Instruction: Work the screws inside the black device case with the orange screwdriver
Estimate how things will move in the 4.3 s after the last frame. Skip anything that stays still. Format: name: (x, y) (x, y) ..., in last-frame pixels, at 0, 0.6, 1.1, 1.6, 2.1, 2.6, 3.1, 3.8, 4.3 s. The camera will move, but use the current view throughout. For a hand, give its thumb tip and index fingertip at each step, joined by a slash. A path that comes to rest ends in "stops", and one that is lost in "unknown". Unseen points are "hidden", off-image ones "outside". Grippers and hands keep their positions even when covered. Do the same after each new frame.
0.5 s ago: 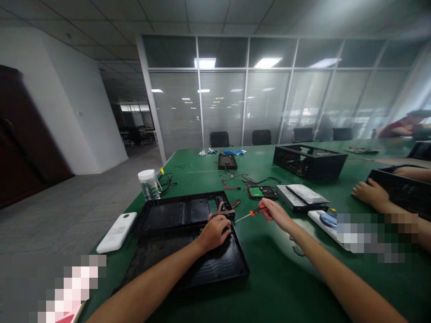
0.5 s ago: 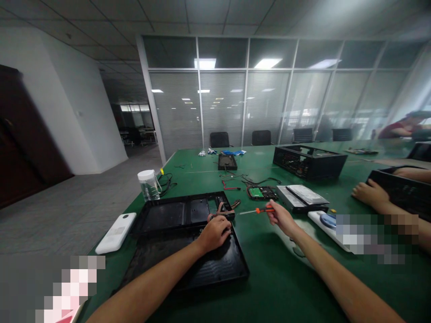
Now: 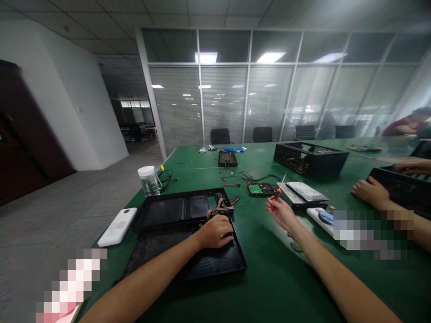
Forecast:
orange-handled screwdriver: (278, 192) (261, 316) (252, 278) (252, 235) (253, 207) (239, 219) (239, 220) (247, 210) (251, 204)
plain black case panel: (189, 255) (190, 262) (195, 253) (191, 208) stops
black case panel with ribbon cables: (183, 209) (184, 209) (182, 208) (180, 255) (180, 264) (182, 259) stops
left hand: (233, 238)/(234, 236) (198, 227)/(194, 222) (195, 222)/(194, 218) (192, 297)/(191, 292) (190, 309)/(190, 298) (200, 229)/(199, 232) (224, 227)/(223, 229) (226, 228)/(230, 230) (224, 231)/(228, 230)
right hand: (270, 202)/(273, 202) (257, 300)/(250, 293) (261, 277)/(253, 274) (239, 218)/(232, 216) (253, 211)/(253, 212) (239, 221)/(241, 226) (236, 222)/(241, 230) (246, 212)/(249, 219) (263, 202)/(260, 201)

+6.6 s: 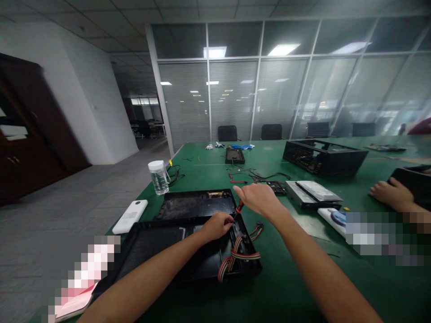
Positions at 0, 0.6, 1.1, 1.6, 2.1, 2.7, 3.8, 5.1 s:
orange-handled screwdriver: (238, 209) (238, 209) (238, 209) (237, 209) (238, 210) (247, 211) (257, 238) hidden
plain black case panel: (197, 204) (197, 204) (197, 204) (197, 204) (197, 204) (197, 204) (197, 204) (191, 246)
black case panel with ribbon cables: (186, 250) (186, 250) (186, 250) (186, 250) (186, 250) (186, 250) (186, 251) (188, 205)
left hand: (231, 226)/(235, 225) (231, 225)/(234, 226) (231, 225)/(235, 225) (231, 226)/(235, 226) (230, 226)/(234, 226) (231, 226)/(235, 225) (211, 238)/(209, 234) (199, 283)/(204, 277)
right hand: (237, 191)/(245, 197) (237, 193)/(245, 197) (238, 191)/(246, 197) (236, 193)/(244, 197) (237, 194)/(244, 198) (253, 201)/(256, 210) (253, 239)/(255, 243) (238, 223)/(231, 217)

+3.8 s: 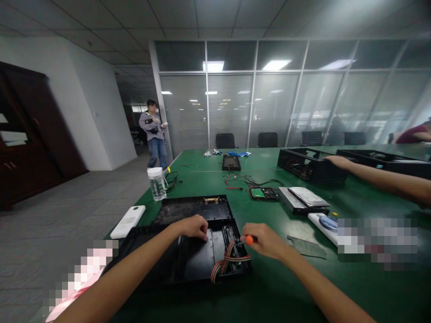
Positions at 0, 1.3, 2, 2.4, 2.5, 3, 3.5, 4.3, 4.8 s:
orange-handled screwdriver: (248, 240) hidden (251, 217) (252, 216) (252, 217) (254, 215) (256, 211) (247, 218) (246, 218)
plain black case panel: (194, 210) (186, 247) (192, 255) stops
black case panel with ribbon cables: (182, 254) (184, 210) stops
left hand: (206, 242)/(205, 238) (192, 279)/(197, 274) (219, 246)/(221, 239) (226, 233)/(226, 234) (227, 234)/(228, 236) (227, 237)/(225, 241) (229, 226)/(230, 229) (227, 229)/(227, 225) (227, 229)/(227, 225)
right hand: (244, 240)/(246, 244) (232, 227)/(225, 221) (252, 222)/(247, 215) (251, 221)/(249, 220) (251, 221)/(248, 220) (252, 218)/(249, 216) (253, 214)/(252, 212) (256, 209)/(257, 215) (254, 210)/(255, 215)

